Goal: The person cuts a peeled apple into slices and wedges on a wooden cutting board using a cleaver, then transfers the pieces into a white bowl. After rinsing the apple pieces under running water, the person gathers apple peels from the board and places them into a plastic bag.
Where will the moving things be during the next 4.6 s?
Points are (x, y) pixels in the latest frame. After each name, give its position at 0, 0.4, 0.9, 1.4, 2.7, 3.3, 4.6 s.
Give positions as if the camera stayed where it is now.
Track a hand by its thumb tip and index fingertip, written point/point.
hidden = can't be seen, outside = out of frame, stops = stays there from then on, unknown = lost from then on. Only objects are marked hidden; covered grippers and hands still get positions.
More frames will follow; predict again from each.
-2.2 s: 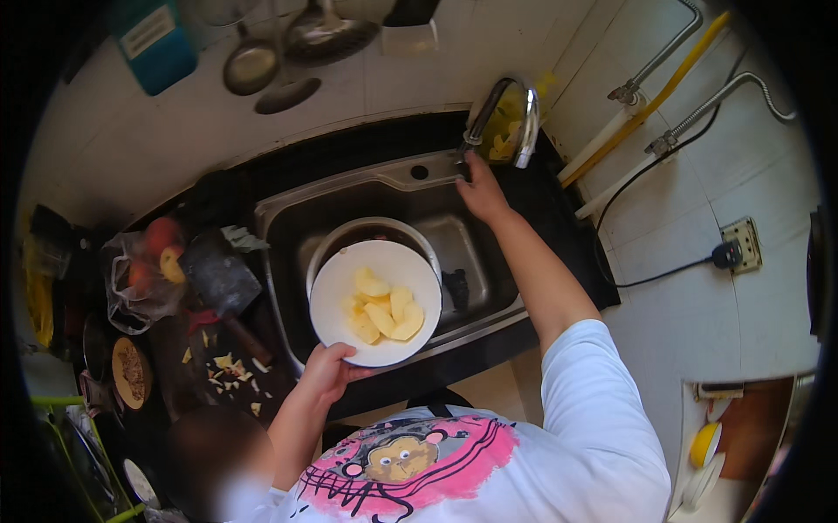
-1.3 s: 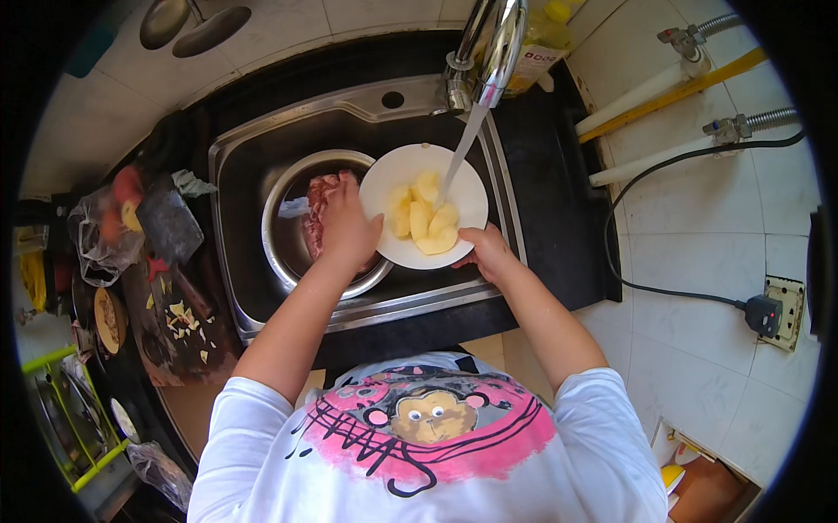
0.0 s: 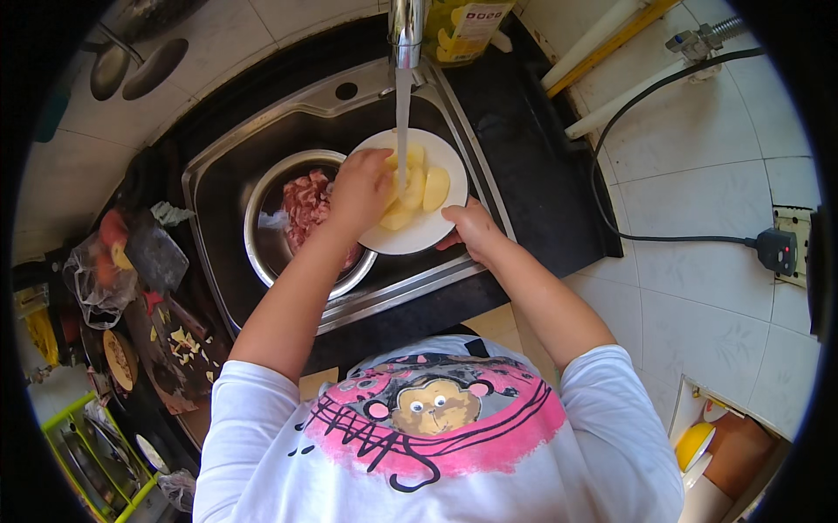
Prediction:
white bowl: (407, 191) (400, 193) (387, 201) (389, 203) (468, 190) (459, 186) (483, 191)
peeled apple pieces: (412, 187) (414, 197) (400, 200) (397, 204) (471, 171) (456, 169) (489, 177)
left hand: (400, 185)/(389, 152) (409, 201)/(396, 171) (395, 204)/(384, 178) (409, 207)/(415, 183) (499, 208)/(460, 154) (479, 201)/(455, 160) (510, 198)/(473, 152)
right hand: (443, 211)/(433, 201) (440, 214)/(430, 205) (432, 218)/(420, 213) (436, 220)/(424, 213) (518, 211)/(518, 189) (515, 197)/(506, 188) (518, 227)/(535, 186)

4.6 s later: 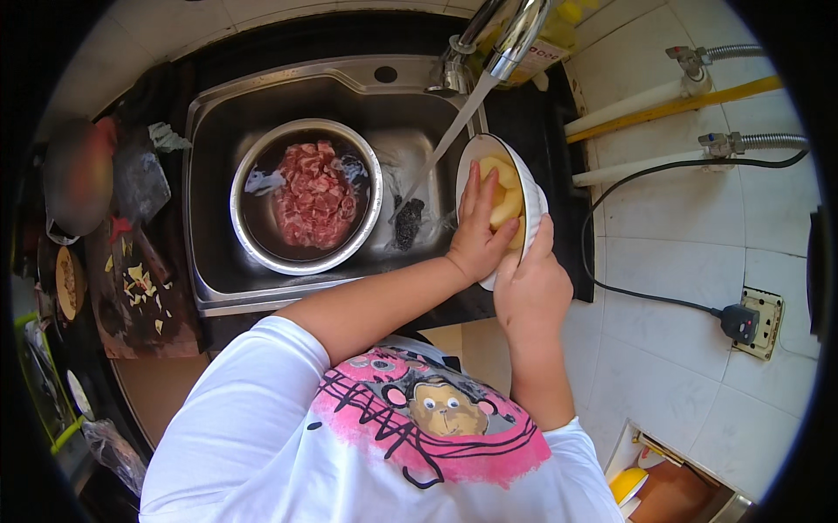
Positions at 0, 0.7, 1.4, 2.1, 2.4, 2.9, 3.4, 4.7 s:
white bowl: (501, 209) (546, 245) (536, 231) stops
peeled apple pieces: (504, 199) (535, 236) (533, 221) stops
cleaver with wooden handle: (141, 191) (141, 191) (141, 191) (136, 194) (140, 184) (117, 122) (89, 141) hidden
red peeler: (119, 228) (119, 228) (119, 228) (119, 228) (119, 228) (119, 228) (119, 228) (145, 212)
left hand: (512, 223)/(493, 172) (438, 102)/(438, 99) (333, 247)/(335, 224) (157, 365)/(148, 350) (147, 368)/(142, 356) (142, 345)/(140, 330) (134, 311)/(132, 296) (143, 289)/(141, 260)
right hand: (519, 252)/(543, 219) (552, 288)/(548, 277) (501, 278)/(484, 274) (170, 246)/(187, 214) (184, 236)/(197, 215) (162, 144)/(166, 121) (135, 160)/(129, 146) (172, 218)/(178, 206)

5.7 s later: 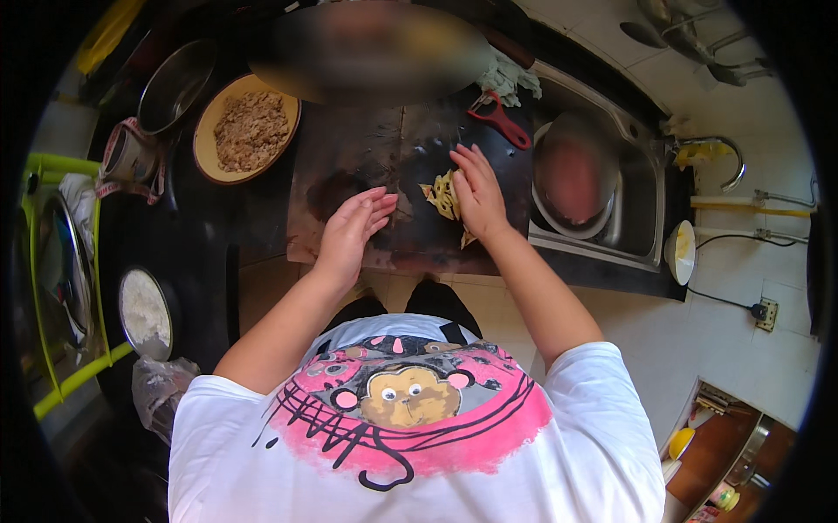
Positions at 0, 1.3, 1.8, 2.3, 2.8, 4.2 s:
large handful of apple peels: (444, 196) (444, 134) (217, 350) (192, 409) stops
left hand: (367, 198)/(384, 190) (308, 321)/(316, 306) (235, 420)/(238, 413) (230, 451)/(239, 437) (236, 381)/(255, 364) (418, 273)/(439, 269)
right hand: (452, 181)/(451, 156) (423, 107)/(425, 111) (188, 331)/(194, 329) (156, 397)/(165, 391) (297, 266)/(287, 271) (463, 176)/(448, 165)

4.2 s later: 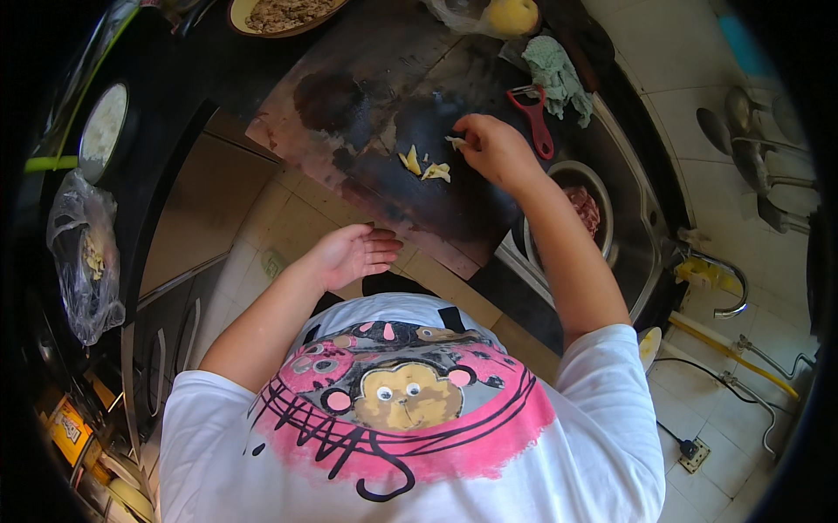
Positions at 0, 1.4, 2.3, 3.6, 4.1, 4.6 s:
small handful of apple peel scraps: (426, 165) (371, 240) (370, 251) (362, 253) (356, 261) (364, 231)
left hand: (369, 227)/(393, 236) (381, 221)/(404, 236) (377, 227)/(394, 239) (364, 218)/(376, 226) (357, 228)/(372, 236) (354, 214)/(371, 216)
right hand: (468, 150)/(459, 132) (407, 211)/(394, 183) (414, 239)/(405, 225) (481, 133)/(487, 113) (458, 107)/(486, 80) (372, 284)/(350, 243)

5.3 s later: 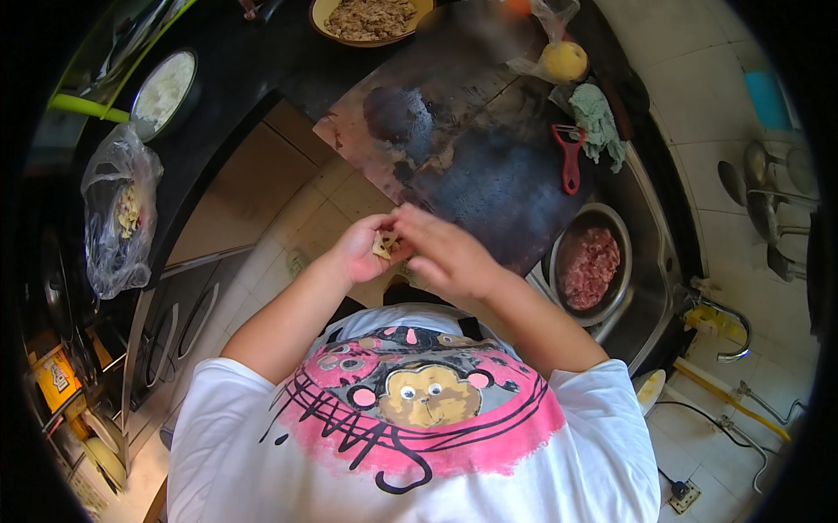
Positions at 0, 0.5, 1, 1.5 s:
small handful of apple peel scraps: (385, 243) (252, 240) (128, 243) (134, 204)
left hand: (388, 215)/(403, 219) (389, 218)/(402, 225) (112, 238)/(115, 231) (111, 193)/(119, 187)
right hand: (416, 261)/(405, 220) (393, 281)/(376, 257) (314, 238)/(299, 226) (262, 239)/(257, 221)

